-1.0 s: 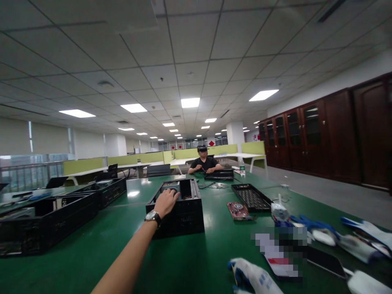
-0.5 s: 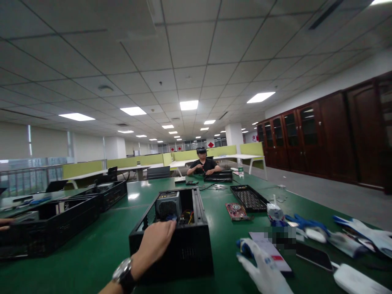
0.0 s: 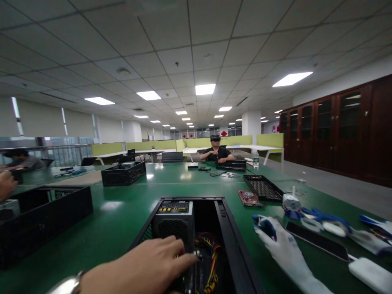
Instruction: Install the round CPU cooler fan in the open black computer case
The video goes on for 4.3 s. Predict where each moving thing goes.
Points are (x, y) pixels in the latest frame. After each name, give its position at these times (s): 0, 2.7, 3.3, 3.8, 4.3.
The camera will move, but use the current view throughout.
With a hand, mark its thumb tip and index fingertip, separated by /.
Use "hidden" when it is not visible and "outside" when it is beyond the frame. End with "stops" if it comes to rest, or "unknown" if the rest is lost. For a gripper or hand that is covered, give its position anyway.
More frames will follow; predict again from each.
open black computer case: (193, 247) (195, 235) stops
round CPU cooler fan: hidden (167, 238) (175, 249) (175, 251) (174, 254)
left hand: (174, 292)/(198, 261) (135, 267)/(177, 242) (175, 260)/(188, 255) unknown
right hand: (265, 240)/(258, 230) (204, 205)/(194, 201) (255, 228)/(251, 217) (260, 279)/(239, 260) (252, 267)/(240, 252)

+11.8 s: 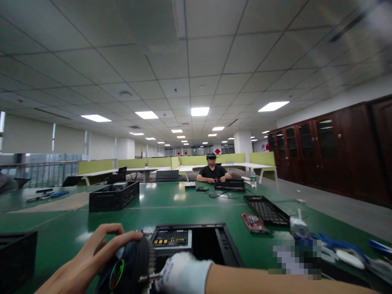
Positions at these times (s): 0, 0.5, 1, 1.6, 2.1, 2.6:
open black computer case: (193, 252) (193, 252) (193, 252) (193, 252) (193, 252) (190, 273)
right hand: outside/(167, 293) (255, 232)/(253, 227) (262, 283)/(250, 272) outside outside/(241, 287) (262, 292)/(247, 264)

